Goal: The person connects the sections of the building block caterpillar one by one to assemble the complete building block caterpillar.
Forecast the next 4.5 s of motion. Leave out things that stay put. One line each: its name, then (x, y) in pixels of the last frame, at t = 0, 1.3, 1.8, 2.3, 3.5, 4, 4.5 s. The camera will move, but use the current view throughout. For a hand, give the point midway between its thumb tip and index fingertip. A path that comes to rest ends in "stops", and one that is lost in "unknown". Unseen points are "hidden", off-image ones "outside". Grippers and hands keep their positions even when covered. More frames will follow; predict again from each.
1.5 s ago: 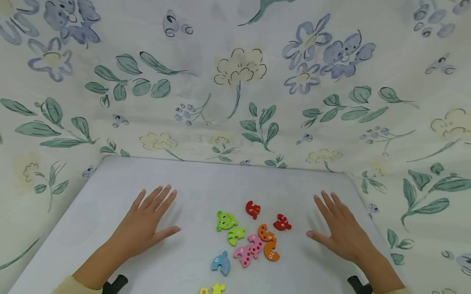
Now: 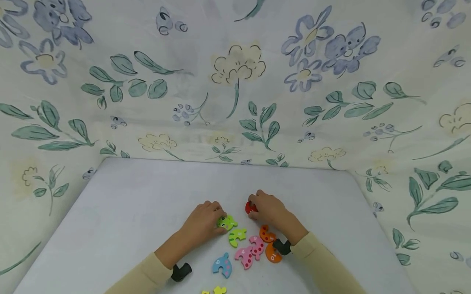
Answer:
green caterpillar head block: (227, 222) (206, 223) (204, 223) (204, 223) (203, 221) (201, 219) (201, 217)
red caterpillar block: (251, 207) (221, 219) (218, 221) (218, 221) (217, 222) stops
left hand: (221, 225) (202, 226) (200, 226) (200, 226) (198, 223) (194, 220) (194, 218)
right hand: (244, 210) (214, 223) (209, 225) (210, 225) (218, 224) (213, 258) (214, 264)

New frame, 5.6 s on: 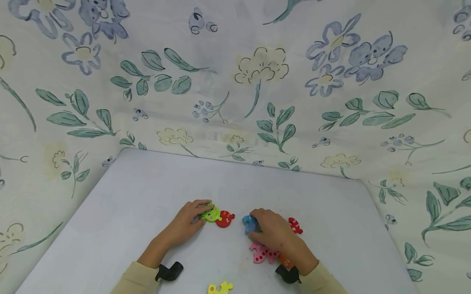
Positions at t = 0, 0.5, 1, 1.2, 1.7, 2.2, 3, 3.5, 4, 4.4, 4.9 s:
orange dotted caterpillar block: (282, 235) (282, 235) (282, 235) (282, 235) (285, 234) (281, 234) (276, 234) (269, 224) (230, 225) stops
right hand: (244, 227) (257, 223) (288, 219) (294, 220) (276, 239) (272, 241) (268, 234) (260, 224) (222, 226) (221, 227) (226, 226)

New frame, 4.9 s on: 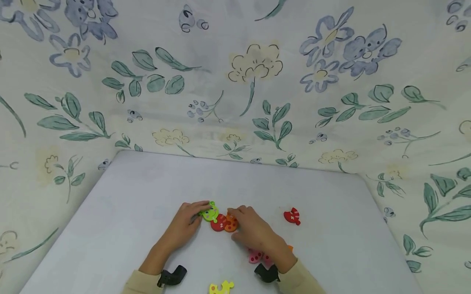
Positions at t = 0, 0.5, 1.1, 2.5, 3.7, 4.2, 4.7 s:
green caterpillar head block: (210, 213) (210, 213) (211, 213) (220, 214) (212, 205) stops
orange dotted caterpillar block: (230, 224) (230, 223) (231, 223) (232, 224) (219, 226) stops
left hand: (202, 212) (202, 212) (205, 213) (224, 212) (206, 212) stops
right hand: (225, 226) (247, 224) (250, 223) (248, 226) (241, 222) (229, 241) (210, 282)

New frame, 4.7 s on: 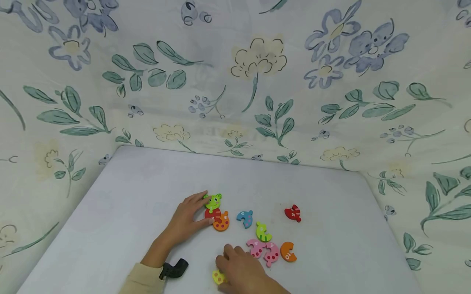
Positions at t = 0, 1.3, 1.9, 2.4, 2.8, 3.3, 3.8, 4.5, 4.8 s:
pink dotted caterpillar block: (255, 248) hidden (275, 243) (277, 237) (274, 226) (231, 216) stops
green striped caterpillar block: (263, 233) (266, 215) (267, 218) (264, 220) (264, 220) hidden hidden (262, 220) (262, 220)
yellow dotted caterpillar block: (219, 277) (237, 236) stops
right hand: (211, 279) (257, 226) (267, 219) (270, 235) (262, 227) (221, 218) (240, 214) (257, 223) (252, 222)

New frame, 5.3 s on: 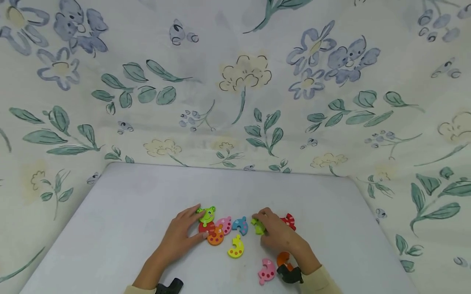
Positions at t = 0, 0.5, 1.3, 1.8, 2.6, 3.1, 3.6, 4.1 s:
green striped caterpillar block: (259, 225) (247, 214) (230, 214) stops
blue caterpillar block: (240, 225) (240, 225) (240, 225) (240, 225) (235, 234) (231, 235) (232, 235) (235, 233)
right hand: (252, 229) (238, 216) (222, 219) (220, 218) (233, 237) (238, 245) (229, 239) (231, 236)

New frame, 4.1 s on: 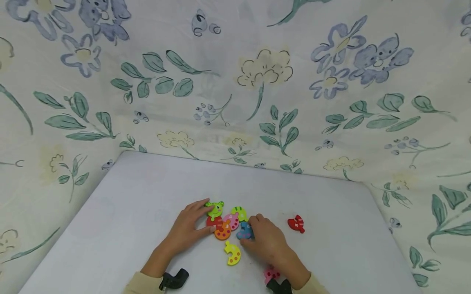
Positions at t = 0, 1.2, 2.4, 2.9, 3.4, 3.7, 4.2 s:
orange number 10 tail block: (291, 265) (291, 265) (291, 265) (293, 263) (290, 253) (282, 249) hidden
blue caterpillar block: (245, 231) (249, 221) stops
right hand: (239, 234) (251, 232) (295, 235) (286, 253) (281, 255) (272, 254) (263, 267)

